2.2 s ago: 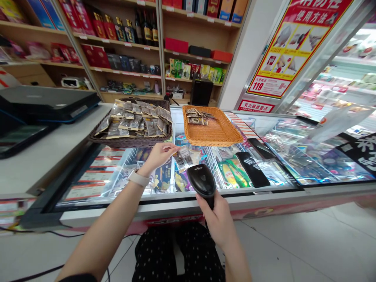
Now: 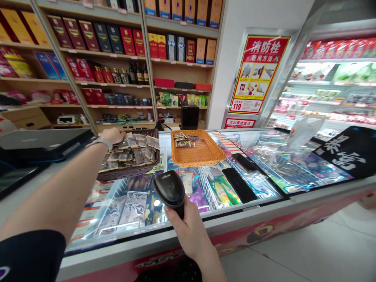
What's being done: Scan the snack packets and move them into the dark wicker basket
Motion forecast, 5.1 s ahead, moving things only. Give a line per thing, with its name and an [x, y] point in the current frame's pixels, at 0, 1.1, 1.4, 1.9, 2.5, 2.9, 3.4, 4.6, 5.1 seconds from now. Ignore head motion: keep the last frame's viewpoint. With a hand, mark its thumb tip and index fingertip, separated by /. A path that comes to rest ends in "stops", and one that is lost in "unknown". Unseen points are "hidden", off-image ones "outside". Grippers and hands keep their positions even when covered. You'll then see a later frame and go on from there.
black barcode scanner: [170, 191] [223, 193] [221, 194] [211, 195] [188, 199] [188, 199] [188, 199] stops
clear snack packet: hidden hidden [190, 142] [180, 143] [172, 169] [172, 169] [173, 169] [107, 142] hidden
left hand: [127, 133]/[124, 135] [183, 144]/[182, 143] [186, 144]/[184, 143] [177, 146]/[176, 145] [173, 178]/[167, 175] [172, 178]/[168, 175] [173, 179]/[168, 175] [117, 131]/[109, 133] [127, 123]/[124, 123]
right hand: [167, 207]/[166, 206] [221, 201]/[216, 206] [219, 201]/[214, 204] [208, 205]/[204, 206] [184, 209]/[183, 207] [182, 209]/[182, 206] [183, 210]/[182, 209] stops

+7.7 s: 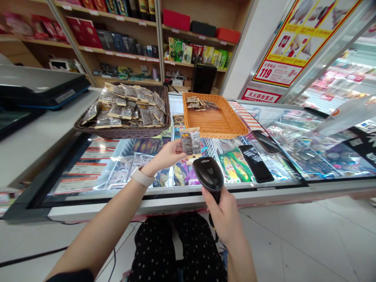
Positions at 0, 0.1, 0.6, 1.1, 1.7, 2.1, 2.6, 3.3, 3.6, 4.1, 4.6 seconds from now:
black barcode scanner: [209, 175] [209, 176] [211, 175] [213, 174] [212, 176] [226, 171] [219, 159] [204, 179] [192, 183] [200, 184] [208, 181]
clear snack packet: [190, 142] [190, 142] [191, 140] [158, 89] hidden hidden hidden hidden hidden hidden hidden
clear snack packet: hidden hidden hidden hidden hidden hidden hidden [182, 144] [184, 148] [190, 144] [192, 139]
left hand: [187, 157]/[191, 148] [187, 157]/[192, 148] [189, 154]/[192, 147] [155, 97]/[157, 95] [146, 81]/[138, 77] [191, 108]/[190, 109] [193, 112]/[193, 110] [183, 134]/[180, 127] [186, 138]/[185, 134] [188, 143]/[189, 135] [188, 142]/[182, 145]
right hand: [203, 186]/[201, 185] [203, 187]/[201, 185] [206, 187]/[202, 187] [206, 186]/[201, 184] [207, 188]/[202, 190] [219, 182]/[215, 195] [214, 170]/[209, 163] [200, 190]/[197, 191] [185, 197]/[184, 197] [193, 197]/[191, 197] [201, 193]/[198, 189]

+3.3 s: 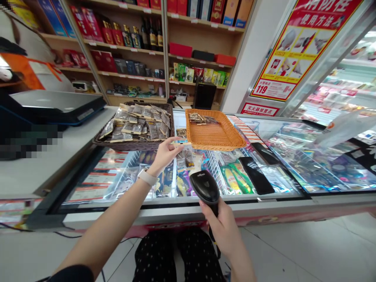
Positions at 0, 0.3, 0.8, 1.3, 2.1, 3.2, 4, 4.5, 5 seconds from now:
black barcode scanner: [205, 189] [194, 192] [201, 193] [209, 190] [208, 190] [200, 181] [203, 188] [212, 187] [219, 186]
clear snack packet: [185, 156] [187, 160] [193, 155] [194, 151] [191, 155] [151, 112] hidden hidden hidden
left hand: [186, 147]/[183, 140] [189, 150]/[188, 147] [191, 154]/[191, 147] [191, 153]/[185, 157] [193, 154]/[194, 146] [150, 107]/[149, 103] [156, 95]/[150, 92] [193, 125]/[195, 123] [200, 111]/[202, 111]
right hand: [202, 199]/[199, 200] [188, 204]/[187, 206] [195, 205]/[194, 206] [202, 201]/[200, 199] [202, 201]/[200, 199] [192, 194]/[187, 196] [201, 200]/[198, 198] unknown

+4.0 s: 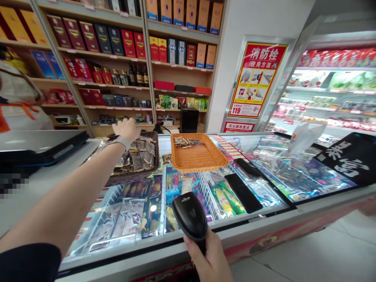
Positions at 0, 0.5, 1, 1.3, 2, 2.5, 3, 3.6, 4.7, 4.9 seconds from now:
black barcode scanner: [190, 219] [200, 215] [208, 213] [204, 218] [194, 224] [200, 225] [191, 224] [193, 223] [191, 219] [195, 218]
clear snack packet: hidden hidden [186, 141] [178, 176] [179, 193] [178, 185] [174, 184] [174, 186] [130, 132] hidden
left hand: [142, 128]/[136, 126] [180, 149]/[182, 147] [183, 139]/[185, 138] [176, 170]/[176, 168] [177, 192]/[177, 189] [173, 191]/[175, 182] [174, 182]/[175, 181] [175, 182]/[172, 189] [131, 127]/[130, 135] [136, 129]/[129, 130]

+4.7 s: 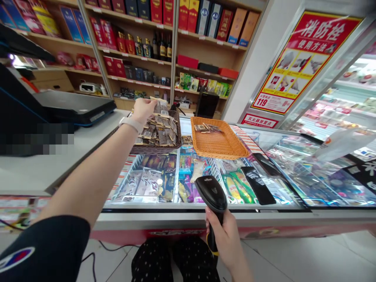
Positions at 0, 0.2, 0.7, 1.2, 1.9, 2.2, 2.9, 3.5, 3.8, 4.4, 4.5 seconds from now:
black barcode scanner: [211, 195] [215, 195] [224, 195] [224, 193] [224, 198] [216, 196] [213, 193] [213, 194] [213, 193] [215, 194] [216, 195]
clear snack packet: hidden hidden hidden hidden [203, 154] [197, 152] [198, 158] [198, 158] [198, 158] [166, 102] [166, 106]
left hand: [160, 100]/[158, 109] [162, 104]/[155, 105] [200, 129]/[199, 132] [202, 134]/[202, 135] [199, 156]/[193, 147] [197, 161]/[194, 157] [200, 160]/[198, 153] [199, 160]/[197, 152] [201, 166]/[197, 152] [167, 103]/[166, 101] [168, 103]/[166, 100]

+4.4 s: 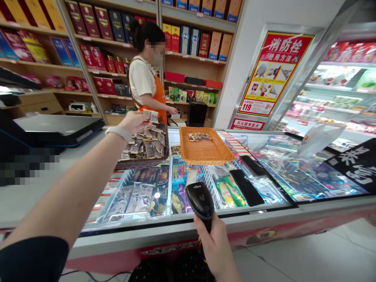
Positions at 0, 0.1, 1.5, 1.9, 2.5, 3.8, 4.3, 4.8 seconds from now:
black barcode scanner: [200, 202] [201, 203] hidden [214, 200] [204, 201] [189, 208] [194, 205] [199, 204]
clear snack packet: hidden hidden hidden [200, 146] [179, 169] [175, 179] [170, 157] hidden
left hand: [152, 119]/[150, 117] [153, 118]/[150, 116] [196, 144]/[197, 144] [192, 146]/[193, 147] [178, 161]/[177, 154] [181, 166]/[179, 163] [170, 141]/[170, 138] [135, 109]/[135, 117]

